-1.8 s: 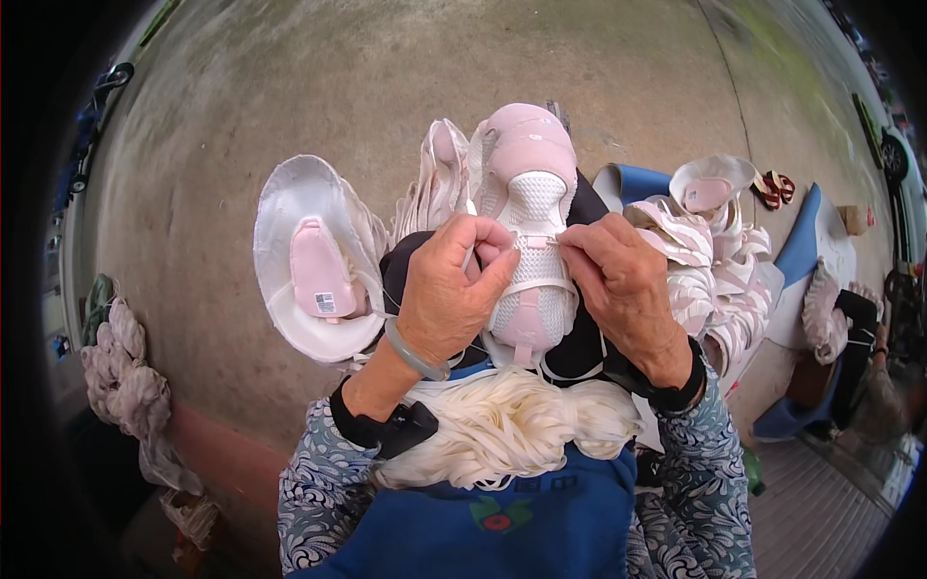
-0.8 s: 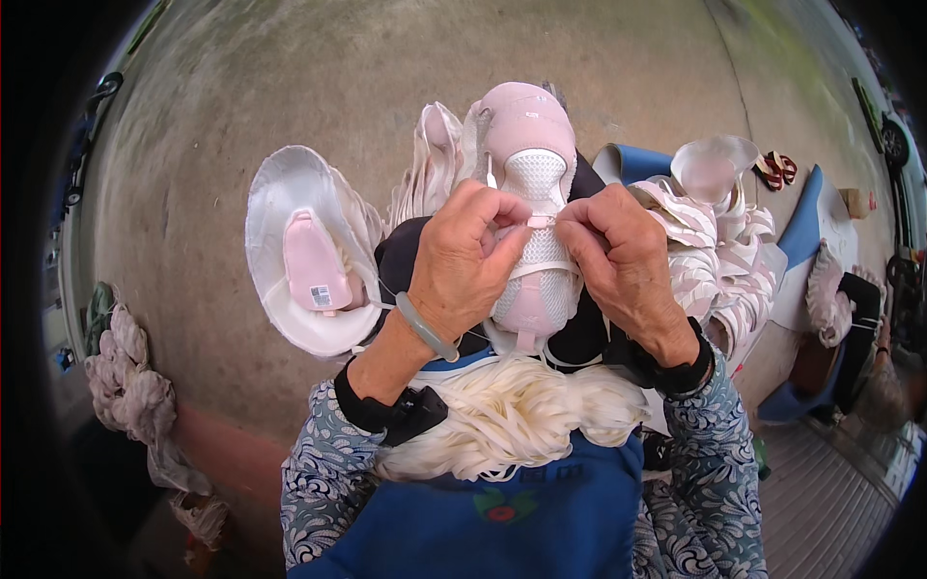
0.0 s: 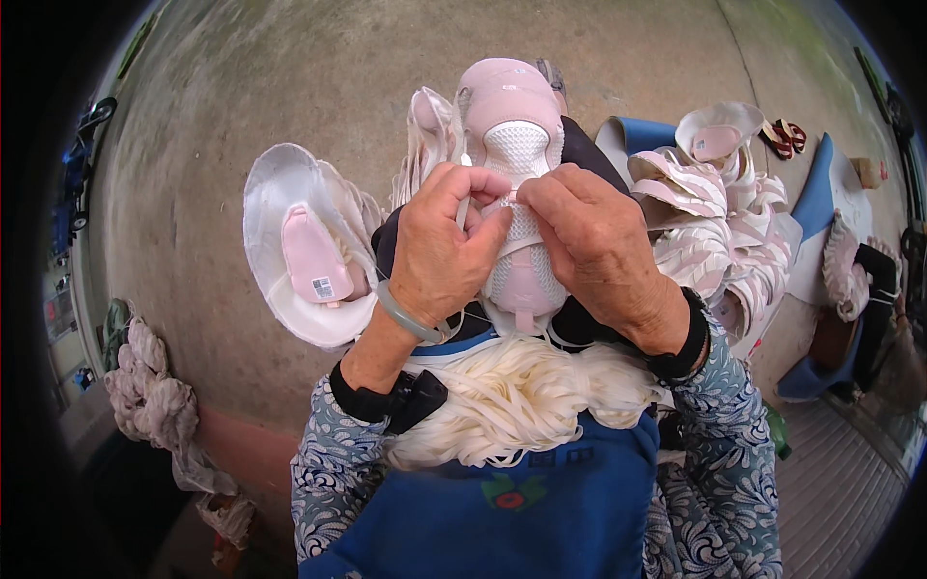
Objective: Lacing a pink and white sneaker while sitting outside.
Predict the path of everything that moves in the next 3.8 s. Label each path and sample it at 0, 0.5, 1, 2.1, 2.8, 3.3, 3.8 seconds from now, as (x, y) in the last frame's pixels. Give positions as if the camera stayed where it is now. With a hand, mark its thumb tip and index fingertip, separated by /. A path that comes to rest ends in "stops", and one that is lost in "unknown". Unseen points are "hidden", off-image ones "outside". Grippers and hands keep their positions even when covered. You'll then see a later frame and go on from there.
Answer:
white flat shoelace: (513, 198) (523, 198) (531, 203) (468, 288) (469, 272) (485, 251) hidden
left hand: (503, 216)/(499, 194) (501, 220)/(495, 200) (502, 208)/(495, 199) (439, 268)/(440, 250) (467, 292)/(490, 280) unknown
right hand: (545, 219)/(533, 202) (551, 208)/(550, 194) (583, 358)/(569, 337) (493, 302)/(488, 287) (468, 297)/(455, 277) (596, 234)/(593, 197) (561, 272)/(571, 207)

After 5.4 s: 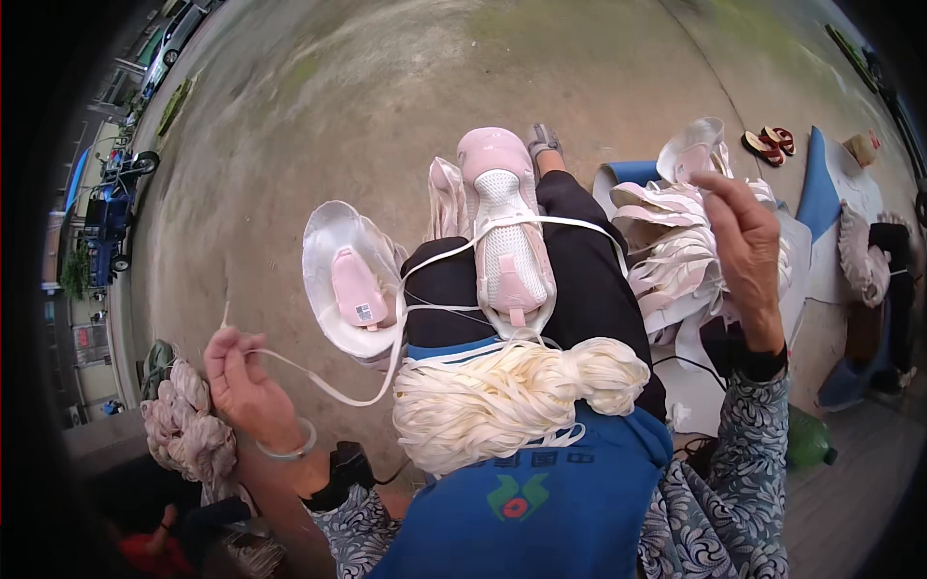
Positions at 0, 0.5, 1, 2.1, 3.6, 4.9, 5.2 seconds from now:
white flat shoelace: (507, 220) (514, 223) (512, 220) (516, 223) (530, 224) (515, 227) (505, 222)
left hand: (229, 342)/(225, 322) (479, 250)/(478, 239) (436, 230)/(435, 214) (483, 223)/(482, 219) (518, 234)/(505, 228) (508, 255)/(504, 230) (498, 268)/(487, 222)
right hand: (740, 208)/(735, 186) (553, 228)/(552, 217) (578, 214)/(569, 193) (550, 217)/(555, 226) (559, 248)/(550, 220) (532, 247)/(527, 234) (487, 347)/(489, 341)

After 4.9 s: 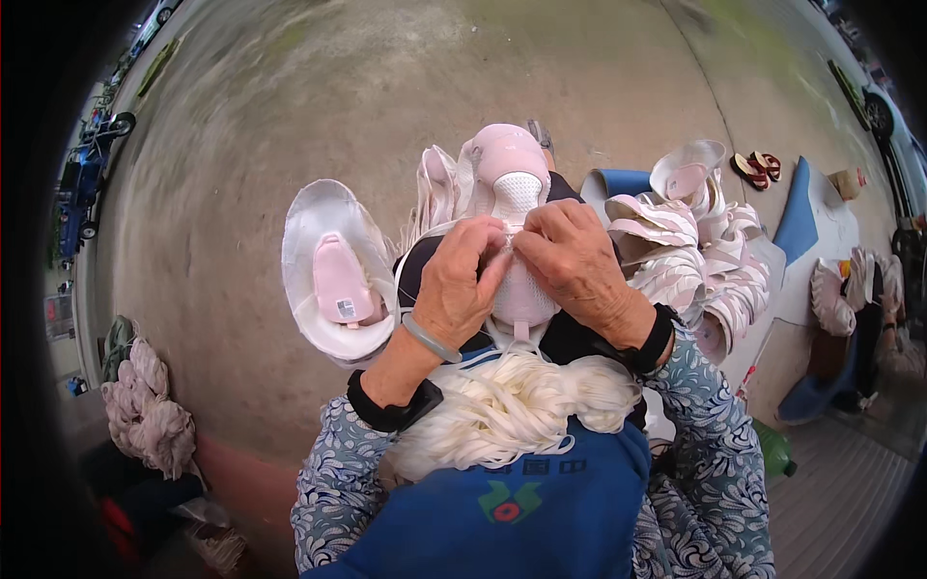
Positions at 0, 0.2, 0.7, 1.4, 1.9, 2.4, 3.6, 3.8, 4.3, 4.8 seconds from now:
white flat shoelace: (514, 236) (515, 235) (494, 232) (500, 233) (495, 233) (522, 268) (520, 281) (506, 300) (510, 257) (470, 269)
left hand: (504, 265)/(502, 238) (490, 277)/(483, 228) (484, 258)/(481, 219) (483, 250)/(488, 219) (488, 254)/(495, 233) (525, 260)/(556, 290) (518, 257)/(528, 273) (513, 284)/(524, 294) (494, 275)/(513, 286) (301, 222)/(340, 208)
right hand: (532, 259)/(528, 245) (488, 367)/(490, 361) (500, 248)/(519, 246) (506, 246)/(518, 237) (501, 252)/(518, 246) (493, 551)/(532, 528) (483, 425)/(497, 419) (531, 403)/(541, 388) (562, 315)/(572, 262) (625, 250)/(603, 259)

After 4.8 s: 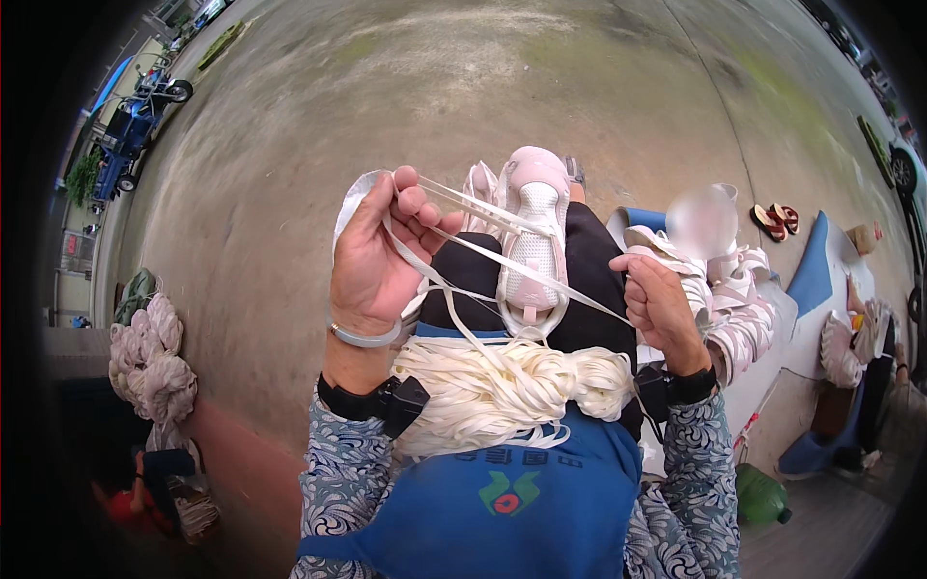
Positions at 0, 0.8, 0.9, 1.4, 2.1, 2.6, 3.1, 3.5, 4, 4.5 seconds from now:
white flat shoelace: (500, 246) (436, 234) (414, 240) (340, 279) (309, 301) (630, 246) (813, 228) (856, 218) hidden hidden
left hand: (378, 177)/(413, 170) (229, 223)/(293, 261) (207, 235)/(268, 280) (158, 298)/(218, 332) (118, 345)/(165, 383) (464, 244)/(478, 227) (613, 237)/(612, 250) (587, 199)/(596, 219) unknown
right hand: (632, 259)/(613, 266) (554, 337)/(548, 317) (559, 331)/(554, 313) (544, 306)/(539, 286) (493, 257)/(497, 254) (868, 228)/(806, 171) unknown

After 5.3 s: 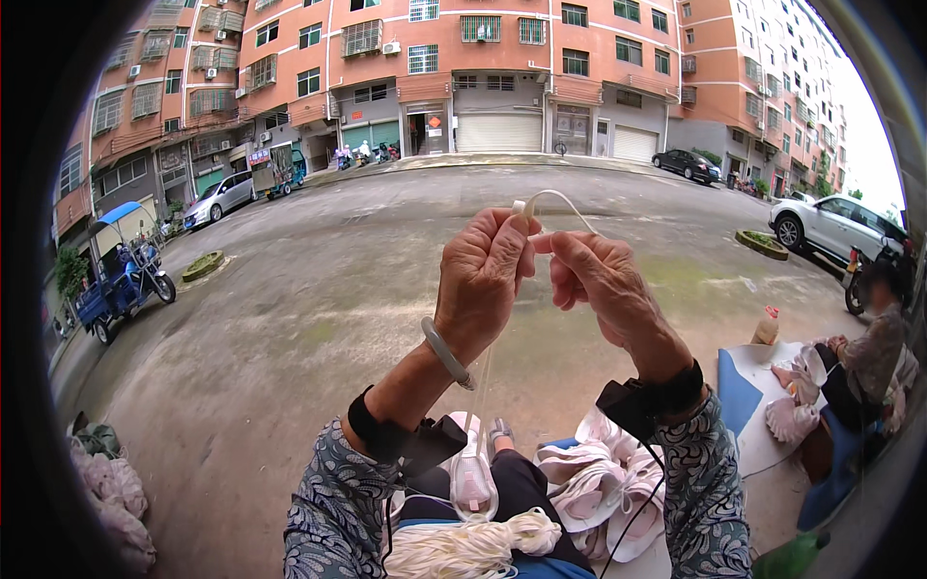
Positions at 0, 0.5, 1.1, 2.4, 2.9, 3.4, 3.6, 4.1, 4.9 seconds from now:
white flat shoelace: (492, 333) (549, 220) (455, 368) (484, 458) (486, 442) (481, 456) stops
left hand: (522, 217)/(537, 228) (534, 228)/(550, 234) (451, 223)/(478, 241) (473, 466)/(471, 463) (485, 458)/(483, 460) (468, 463)/(460, 457) (476, 471)/(463, 462) (479, 494)/(472, 477) (455, 496)/(451, 488)
right hand: (565, 227)/(537, 253) (562, 185)/(537, 184) (632, 157)/(596, 153) (497, 460)/(500, 460) (492, 452)/(486, 444) (491, 464)/(493, 453) (493, 467)/(497, 456) (507, 464)/(505, 454) (519, 470)/(519, 469)

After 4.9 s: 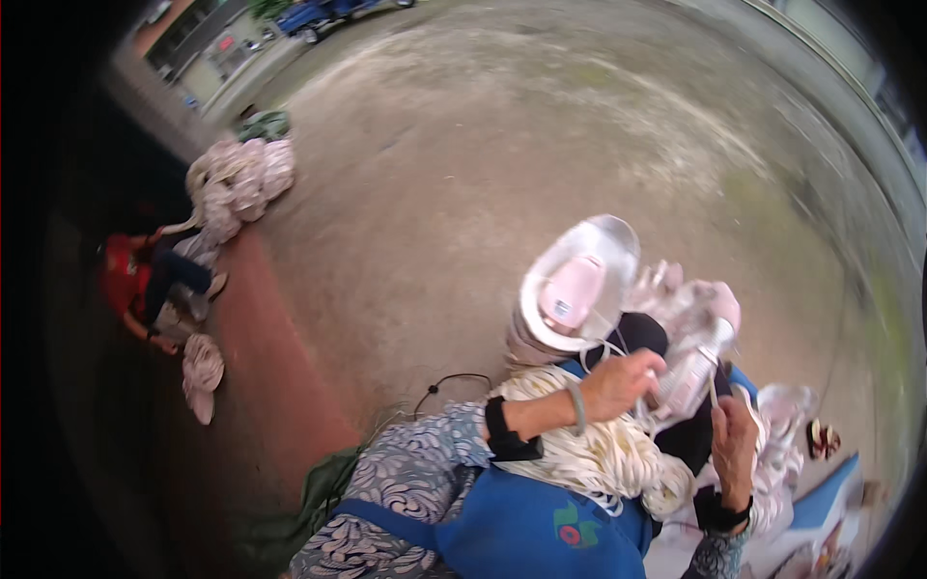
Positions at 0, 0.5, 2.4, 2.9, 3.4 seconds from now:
white flat shoelace: (707, 355) (680, 408) hidden hidden (660, 329)
left hand: (647, 381)/(650, 364) (667, 394)/(667, 402) unknown
right hand: (718, 407)/(718, 404) (694, 426)/(682, 420) (760, 385)/(749, 381) (850, 429)/(837, 417) (719, 451)/(712, 438)

